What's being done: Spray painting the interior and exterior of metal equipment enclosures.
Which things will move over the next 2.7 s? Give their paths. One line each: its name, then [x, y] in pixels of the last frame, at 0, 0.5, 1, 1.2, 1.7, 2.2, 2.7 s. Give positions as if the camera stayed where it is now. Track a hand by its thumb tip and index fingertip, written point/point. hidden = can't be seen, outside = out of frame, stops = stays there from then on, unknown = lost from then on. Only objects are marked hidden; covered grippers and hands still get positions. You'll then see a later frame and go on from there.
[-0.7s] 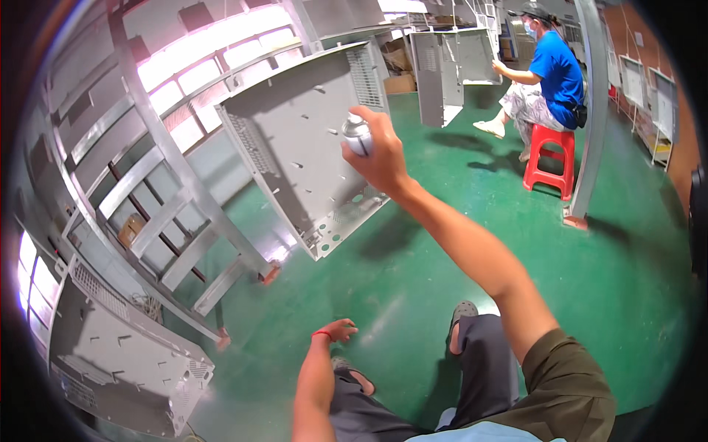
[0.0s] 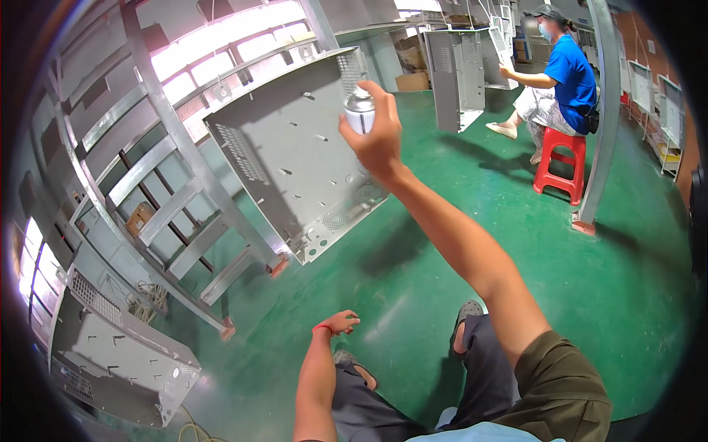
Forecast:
white aerosol spray paint can: [362, 119] [299, 188] [280, 188] [280, 187] [421, 237] [434, 237] [446, 220]
left hand: [360, 322]/[357, 320] [354, 321]/[351, 321] [359, 315]/[355, 316] [360, 313]/[356, 314] [360, 310]/[356, 310] [350, 309]/[346, 309] [358, 303]/[355, 303]
right hand: [342, 122]/[357, 87] [274, 186]/[287, 129] [253, 189]/[266, 127] [256, 186]/[268, 127] [411, 215]/[418, 192] [430, 211]/[439, 197] [456, 195]/[461, 196]

